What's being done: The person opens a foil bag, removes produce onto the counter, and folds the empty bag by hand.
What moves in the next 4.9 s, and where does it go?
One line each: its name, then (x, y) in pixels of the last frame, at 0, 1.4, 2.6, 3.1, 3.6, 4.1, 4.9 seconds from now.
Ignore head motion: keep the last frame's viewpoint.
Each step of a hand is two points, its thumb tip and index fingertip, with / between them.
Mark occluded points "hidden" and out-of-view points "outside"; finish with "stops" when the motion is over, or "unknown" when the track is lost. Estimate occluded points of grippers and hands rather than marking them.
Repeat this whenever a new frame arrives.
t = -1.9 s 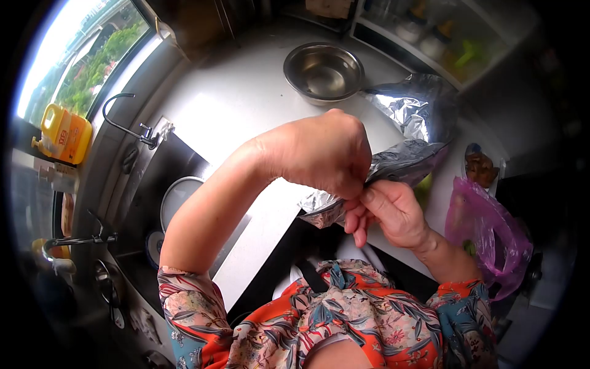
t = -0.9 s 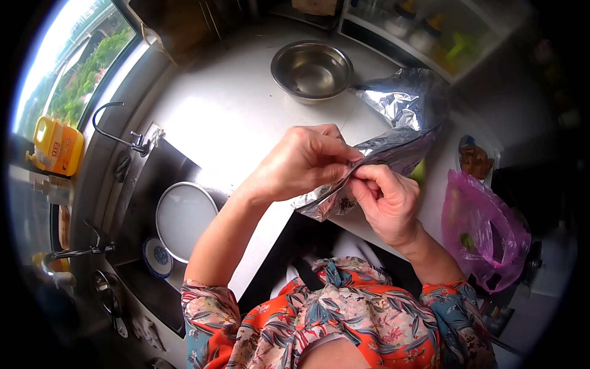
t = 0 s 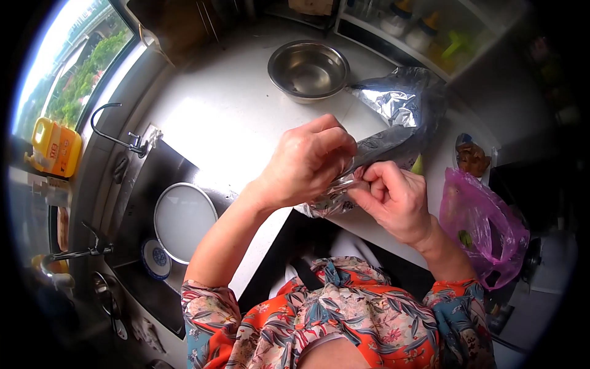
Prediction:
silver foil zip bag with printed pattern: (364, 166) (360, 172) (385, 164) (355, 160) (297, 134) (299, 126) (384, 169)
left hand: (335, 156)/(349, 152) (347, 159)/(353, 153) (349, 153)/(356, 148) (321, 107)/(325, 103) (376, 177)/(388, 165) (377, 170)/(381, 161) (379, 159)/(385, 150)
right hand: (361, 188)/(371, 186) (368, 193)/(377, 198) (431, 146)/(436, 140) (402, 185)/(404, 178) (394, 182)/(399, 175) (392, 178)/(400, 163) (429, 190)/(433, 180)

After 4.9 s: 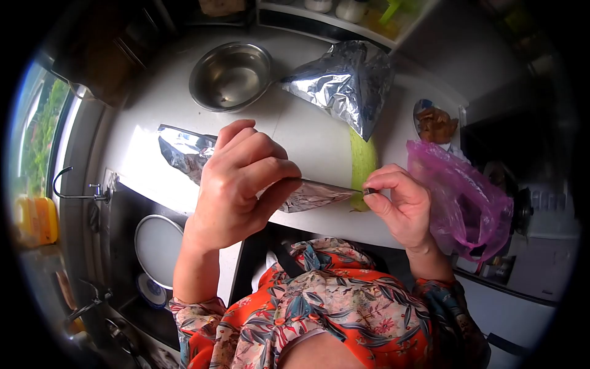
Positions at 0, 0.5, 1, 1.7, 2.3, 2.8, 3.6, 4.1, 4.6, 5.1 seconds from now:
silver foil zip bag with printed pattern: (300, 192) (300, 195) (205, 165) (202, 161) (200, 159) (199, 155) (220, 159) (225, 160) (222, 154) (235, 149)
left hand: (290, 183)/(291, 176) (291, 185)/(294, 176) (294, 185)/(292, 177) (295, 183)/(293, 175) (294, 183)/(294, 175) (295, 180)/(298, 171) (326, 190)/(329, 179) (334, 197)/(338, 187) (331, 190)/(337, 177) (342, 195)/(354, 182)
right hand: (366, 198)/(368, 187) (373, 198)/(361, 186) (380, 188)/(362, 184) (372, 197)/(361, 184) (363, 200)/(370, 188) (365, 196)/(369, 185) (367, 197)/(372, 187) (355, 200)/(359, 189) (363, 195)/(366, 186) (361, 192)/(370, 191)

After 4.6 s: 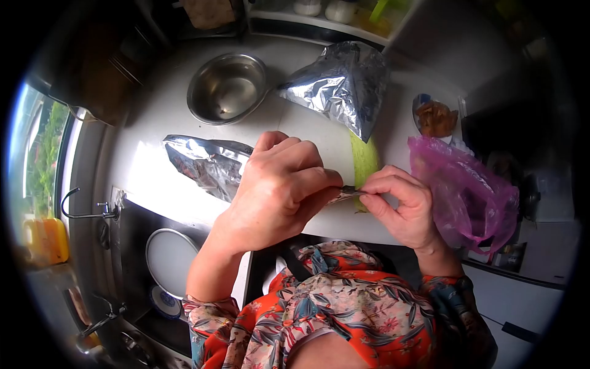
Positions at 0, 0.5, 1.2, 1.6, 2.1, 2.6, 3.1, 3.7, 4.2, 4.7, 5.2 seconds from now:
silver foil zip bag with printed pattern: (221, 169) (234, 164) (239, 165) (227, 161) (224, 160) (279, 188) (276, 191) (258, 181) (284, 192) (273, 192) (250, 174)
left hand: (330, 196)/(334, 183) (341, 201)/(351, 187) (347, 204)/(358, 193) (329, 198)/(338, 186) (320, 197)/(326, 187) (262, 180)/(268, 167) (258, 180)/(263, 166) (237, 167)/(234, 155) (275, 185)/(277, 173) (261, 180)/(261, 167) (222, 181)/(194, 152)
right hand: (362, 199)/(365, 190) (361, 196)/(368, 194) (362, 200)/(368, 199) (365, 197)/(369, 195) (364, 196)/(367, 194) (364, 201)/(369, 198) (333, 202)/(340, 191) stops

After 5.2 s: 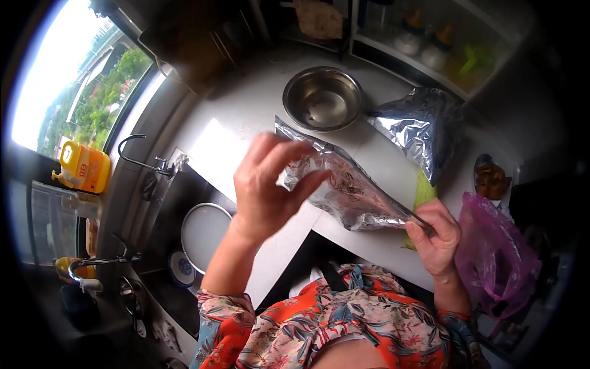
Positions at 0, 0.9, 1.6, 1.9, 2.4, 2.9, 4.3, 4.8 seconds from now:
silver foil zip bag with printed pattern: (341, 183) (318, 170) (318, 186) (340, 195) (336, 190) (325, 205) (333, 201) (327, 206)
large thick green gourd: hidden hidden hidden hidden (350, 201) (341, 213) (329, 199) (320, 201)
left hand: (324, 180)/(311, 147) (348, 195)/(351, 188) (357, 215)/(347, 212) (319, 222)/(315, 225) (327, 232)/(324, 228) (317, 203)/(311, 190) (278, 215)/(280, 210) (286, 229)/(292, 226)
right hand: (406, 226)/(413, 222) (365, 191)/(364, 195) (359, 203)/(359, 208) (395, 165)/(391, 179) (396, 187)/(387, 179) (355, 196)/(354, 190) (388, 165)/(389, 164) (341, 261)/(331, 248)

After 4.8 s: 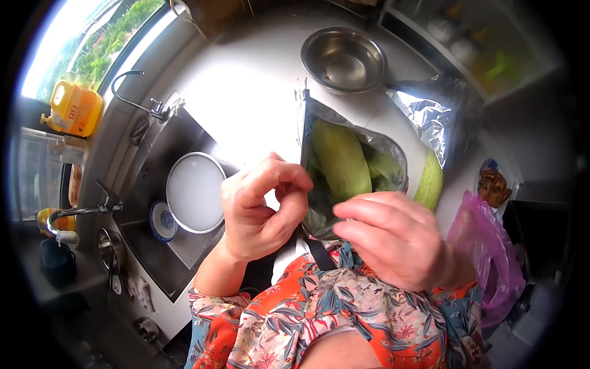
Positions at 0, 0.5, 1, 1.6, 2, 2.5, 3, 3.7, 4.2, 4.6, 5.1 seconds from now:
silver foil zip bag with printed pattern: (348, 166) (334, 157) (336, 140) (361, 122) (372, 116) (353, 117) (350, 156) (340, 158) (280, 150) (259, 119) (297, 106)
large thick green gourd: (341, 159) (348, 156) (359, 157) (431, 138) (457, 112) (452, 126) (425, 131) (391, 150) (372, 160) (365, 156) (369, 161)
left hand: (294, 187)/(304, 183) (303, 185)/(312, 183) (314, 163)/(319, 163) (307, 180)/(310, 132) (284, 133)/(318, 123) (253, 112)/(282, 108) (294, 184)/(288, 171) (266, 171)/(263, 177) (194, 110)/(200, 111) (157, 77)/(169, 62) (204, 58)/(218, 52)
right hand: (357, 234)/(350, 216) (353, 154)/(369, 131) (347, 173)/(360, 118) (420, 160)/(450, 88) (438, 134)/(469, 64) (448, 133)/(449, 115) (425, 132)/(422, 124) (401, 143)/(390, 138) (418, 146)/(409, 144) (420, 144)/(415, 142) (403, 159)/(422, 141)

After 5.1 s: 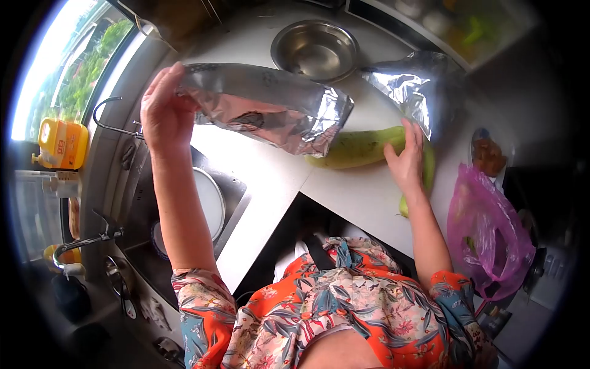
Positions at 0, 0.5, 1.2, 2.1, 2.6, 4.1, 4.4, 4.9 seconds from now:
silver foil zip bag with printed pattern: (267, 106) (292, 108) (319, 82) (288, 57) (228, 156) (229, 343) (256, 349) outside
left hand: (169, 76)/(180, 67) (246, 106)/(237, 80) (245, 34)/(247, 26) (117, 36)/(116, 5) (184, 186)/(191, 176) (223, 365)/(201, 354) (253, 366)/(228, 351) outside
right hand: (389, 141)/(406, 121) (303, 80)/(296, 69) (388, 54)/(383, 46) outside (295, 145)/(277, 138) (223, 318)/(217, 313) (244, 335)/(242, 336) outside

